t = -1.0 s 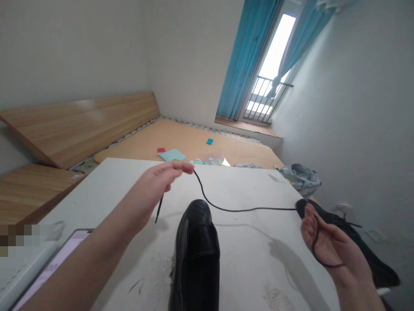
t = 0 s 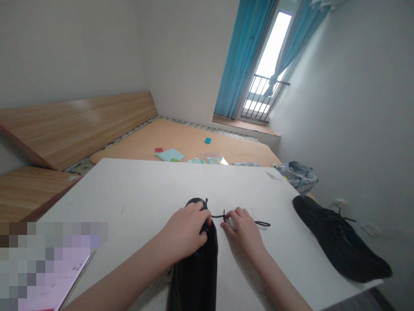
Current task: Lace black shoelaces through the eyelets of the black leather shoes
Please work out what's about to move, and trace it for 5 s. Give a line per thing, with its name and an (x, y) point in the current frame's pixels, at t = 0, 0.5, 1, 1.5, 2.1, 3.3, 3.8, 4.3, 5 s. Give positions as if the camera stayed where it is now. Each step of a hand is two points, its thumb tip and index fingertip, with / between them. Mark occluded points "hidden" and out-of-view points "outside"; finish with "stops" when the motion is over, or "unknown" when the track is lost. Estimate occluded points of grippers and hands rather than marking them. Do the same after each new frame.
black shoelace: (260, 223) (258, 225) (257, 230) (243, 222) (225, 233) (190, 206) (172, 216) (173, 208) (183, 195)
black leather shoe: (195, 259) (193, 258) (194, 259) (193, 259) (191, 261) (190, 252) stops
left hand: (201, 232)/(209, 228) (201, 232)/(212, 225) (203, 232)/(210, 227) (205, 222)/(206, 228) (208, 211)/(208, 216) (186, 208)/(188, 211) (170, 216)/(168, 208) (179, 207)/(177, 200) (200, 196)/(198, 202)
right hand: (226, 222)/(226, 221) (225, 230)/(220, 229) (213, 223)/(215, 226) (210, 223)/(213, 231) (211, 211)/(211, 215) (193, 211)/(187, 212) (192, 214)/(185, 213) (189, 215)/(185, 214) (189, 206)/(189, 219)

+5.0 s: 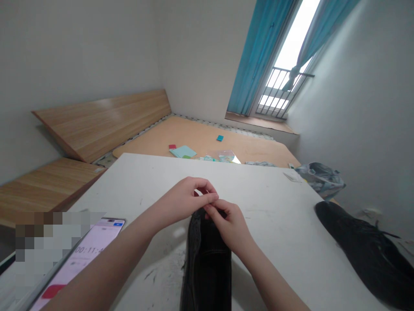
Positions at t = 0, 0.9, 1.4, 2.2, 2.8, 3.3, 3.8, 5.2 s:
black shoelace: (199, 194) (192, 210) (180, 237) (183, 236) (248, 225) (231, 225) (233, 216) (236, 235)
left hand: (217, 196)/(215, 202) (178, 221)/(183, 227) (187, 222)/(187, 232) (190, 221)/(189, 231) (184, 229)/(187, 232) (198, 204)/(209, 182) (196, 194)/(208, 201) (226, 217)/(233, 219)
right hand: (205, 205)/(205, 218) (203, 223)/(204, 224) (206, 225)/(204, 225) (204, 224)/(204, 228) (285, 215)/(282, 228) (226, 207)/(228, 216) (247, 205)/(244, 212) (229, 209)/(227, 214)

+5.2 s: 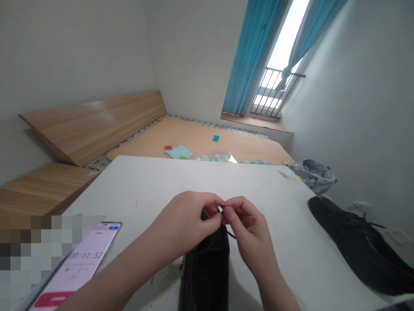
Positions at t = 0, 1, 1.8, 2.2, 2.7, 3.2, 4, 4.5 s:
black shoelace: (230, 232) (227, 210) (233, 240) (231, 243) (237, 244) (236, 213) (233, 208) (233, 234)
left hand: (221, 214)/(228, 216) (226, 210)/(232, 214) (236, 216)/(241, 225) (235, 219)/(244, 227) (216, 248)/(214, 217) unknown
right hand: (224, 206)/(222, 211) (224, 211)/(234, 214) (232, 248)/(211, 294) (225, 245)/(221, 276) (248, 255)/(242, 273) (245, 190)/(243, 215) (268, 177)/(262, 178) (242, 216)/(237, 220)

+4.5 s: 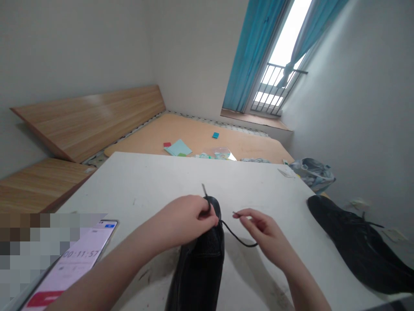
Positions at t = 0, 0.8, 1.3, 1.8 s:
black shoelace: (233, 234) (226, 229) (227, 229) (225, 219)
left hand: (214, 218)/(212, 228) (217, 233)/(220, 230) (218, 234)/(220, 234) (223, 221)/(222, 226)
right hand: (242, 216)/(237, 220) (228, 234)/(230, 248) (229, 235)/(231, 249) (230, 227)/(225, 226)

